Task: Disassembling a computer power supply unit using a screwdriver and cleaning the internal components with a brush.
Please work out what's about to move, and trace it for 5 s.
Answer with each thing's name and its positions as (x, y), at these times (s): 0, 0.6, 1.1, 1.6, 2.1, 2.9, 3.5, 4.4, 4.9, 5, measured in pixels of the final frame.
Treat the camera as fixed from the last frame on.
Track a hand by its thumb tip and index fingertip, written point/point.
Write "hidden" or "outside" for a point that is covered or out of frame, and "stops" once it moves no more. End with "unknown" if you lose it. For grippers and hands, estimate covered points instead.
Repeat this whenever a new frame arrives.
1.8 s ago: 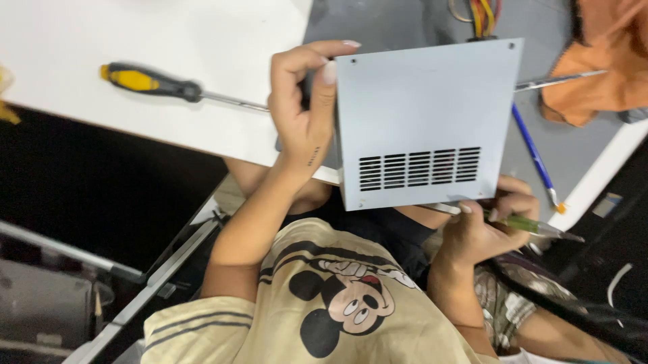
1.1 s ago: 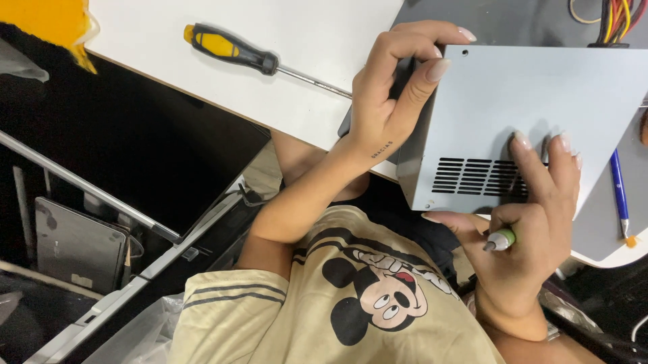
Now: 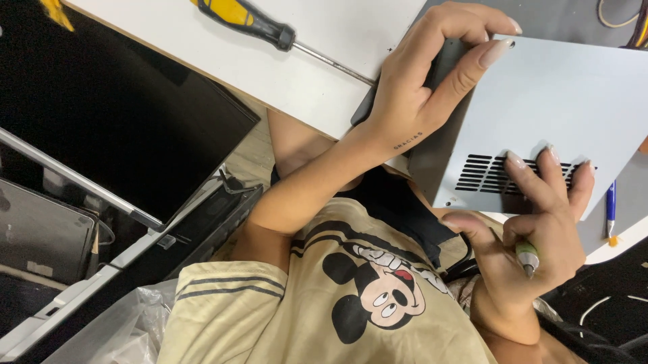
grey metal power supply unit: (547, 126) (555, 133) (526, 137) (521, 135) (527, 134) (551, 111) (521, 129) (517, 125) (526, 117) (530, 113)
green precision screwdriver: (526, 255) (501, 243) (616, 268) (616, 244) outside outside outside outside outside outside
left hand: (487, 50)/(482, 51) (493, 56)/(481, 55) (477, 167)/(461, 157) (518, 45)/(493, 48) outside/(515, 7) (537, 3)/(506, 5) (516, 220)/(510, 201) (538, 259)/(523, 245) (530, 242)/(538, 233) (531, 242)/(536, 234)
right hand: (449, 220)/(510, 238) (473, 201)/(499, 227) (578, 230)/(579, 256) (530, 216)/(598, 228) outside outside/(645, 149) (638, 266)/outside outside outside outside

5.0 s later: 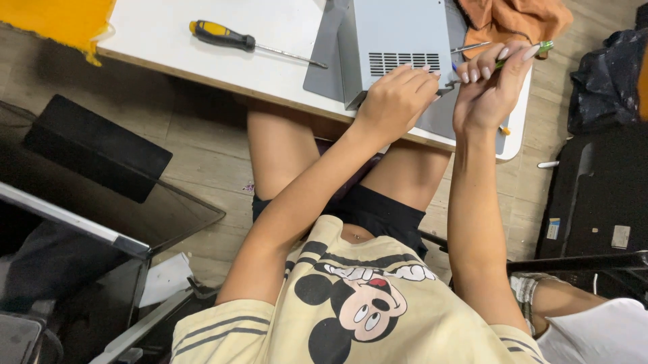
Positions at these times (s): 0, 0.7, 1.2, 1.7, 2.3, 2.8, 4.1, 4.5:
grey metal power supply unit: (399, 45) (402, 73) stops
green precision screwdriver: (501, 64) (488, 65) (500, 98) (508, 86) (503, 55) (491, 48) (497, 39) (495, 50)
left hand: (437, 91)/(436, 85) (409, 166)/(408, 171) (346, 82)/(343, 84) (348, 83)/(343, 89) (345, 82)/(343, 89) (342, 85)/(337, 91) (366, 87)/(379, 108) (391, 80)/(405, 103)
right hand: (532, 50)/(503, 60) (526, 48)/(506, 57) (525, 86)/(504, 85) (547, 78)/(515, 92) (544, 44)/(497, 62) (522, 30)/(489, 55) (533, 14)/(491, 56) (529, 29)/(498, 68)

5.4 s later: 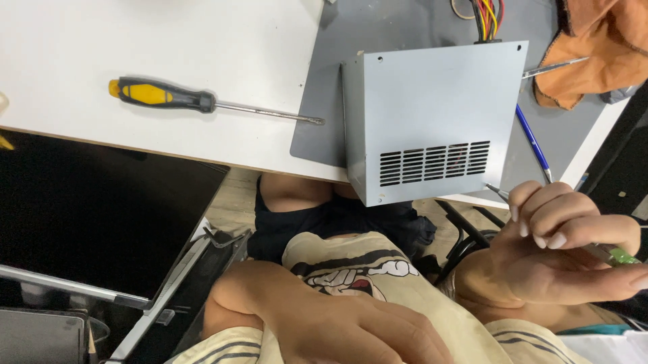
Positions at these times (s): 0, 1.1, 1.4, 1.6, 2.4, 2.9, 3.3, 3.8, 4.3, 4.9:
grey metal power supply unit: (437, 122) (416, 118) (414, 112) (416, 111) (411, 109) (393, 100) (385, 99) (374, 91) (374, 94) (377, 97)
green precision screwdriver: (572, 231) (576, 225) (572, 221) (576, 205) (602, 224) (565, 195) (584, 212) (575, 223) (581, 223) (594, 213)
left hand: outside (490, 233)/(463, 231) (476, 217)/(468, 214) (473, 216)/(467, 211) (479, 221)/(469, 216) (492, 220)/(486, 216) (492, 207)/(497, 205) (487, 195)/(485, 195) (492, 195)/(493, 194) (488, 195)/(495, 193)
right hand: (643, 283)/(562, 243) (635, 240)/(573, 237) (607, 233)/(560, 224) outside/(596, 212) (593, 225)/(599, 214) (621, 220)/(549, 180) (638, 238)/(541, 194) (631, 251)/(529, 197) (639, 245)/(548, 186) (610, 241)/(577, 185)

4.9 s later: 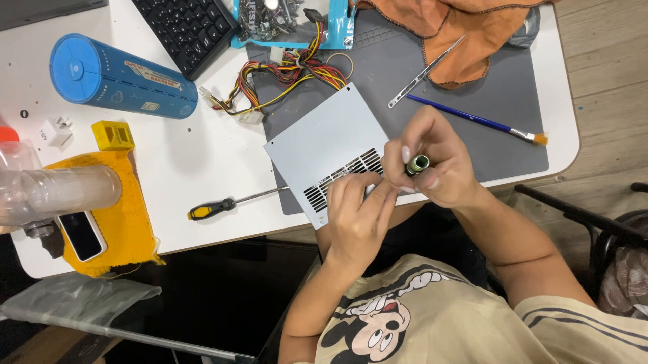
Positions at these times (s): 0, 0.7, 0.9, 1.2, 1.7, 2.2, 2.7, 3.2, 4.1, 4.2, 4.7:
green precision screwdriver: (416, 166) (420, 166) (405, 172) (399, 186) (392, 176) (401, 172) (440, 161) (412, 176) (429, 171) stops
right hand: (428, 181)/(403, 152) (411, 180)/(406, 162) (419, 161)/(372, 173) (413, 203)/(397, 166) (402, 154)/(370, 179) (411, 155)/(382, 174) (410, 161)/(387, 171) (387, 184)/(380, 163) (405, 183)/(416, 160) (417, 178)/(422, 138) (417, 180)/(423, 141)

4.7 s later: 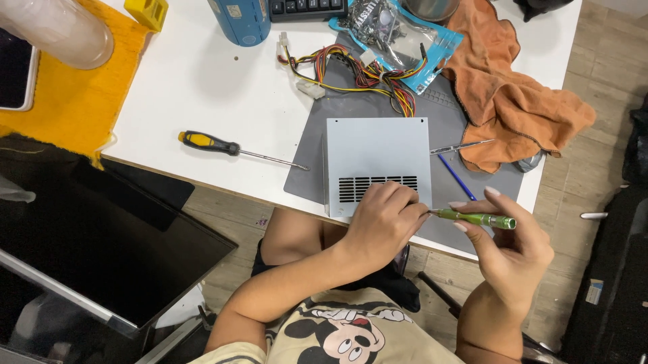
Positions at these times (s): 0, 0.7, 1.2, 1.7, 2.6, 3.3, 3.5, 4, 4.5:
green precision screwdriver: (476, 218) (478, 225) (476, 215) (483, 220) (470, 220) (472, 218) (470, 217) (462, 219) (463, 217)
right hand: (458, 221)/(488, 193) (450, 224)/(491, 194) (461, 219)/(496, 211) (482, 227)/(509, 209) (459, 222)/(490, 216) (455, 216)/(485, 213) (452, 215)/(473, 211) (443, 216)/(469, 210) (456, 221)/(472, 204)

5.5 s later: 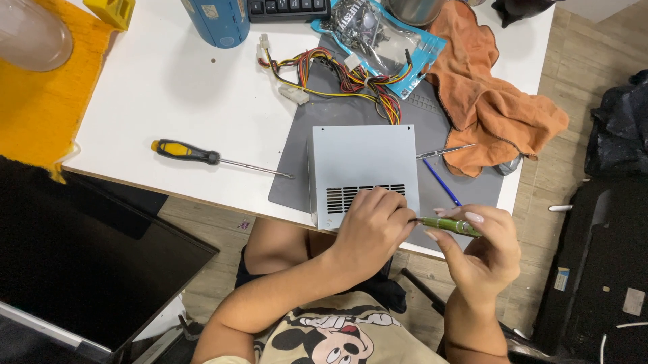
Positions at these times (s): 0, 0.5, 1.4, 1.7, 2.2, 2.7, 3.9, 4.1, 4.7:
green precision screwdriver: (451, 224) (450, 227) (454, 226) (451, 227) (500, 208) (434, 181) (430, 184) (428, 191) (424, 178)
left hand: (414, 219)/(410, 217) (414, 221)/(410, 216) (414, 222)/(410, 217) (414, 220)/(408, 217) (406, 213)/(394, 209) (328, 77)/(324, 75) (326, 65)/(326, 59) (327, 61)/(324, 59) (341, 246)/(316, 138)
right hand: (430, 229)/(471, 217) (436, 230)/(468, 212) (445, 231)/(482, 212) (433, 228)/(476, 214) (493, 198)/(556, 180) (423, 183)/(434, 159) (421, 186)/(430, 166) (429, 186)/(438, 166) (427, 184)/(404, 166)

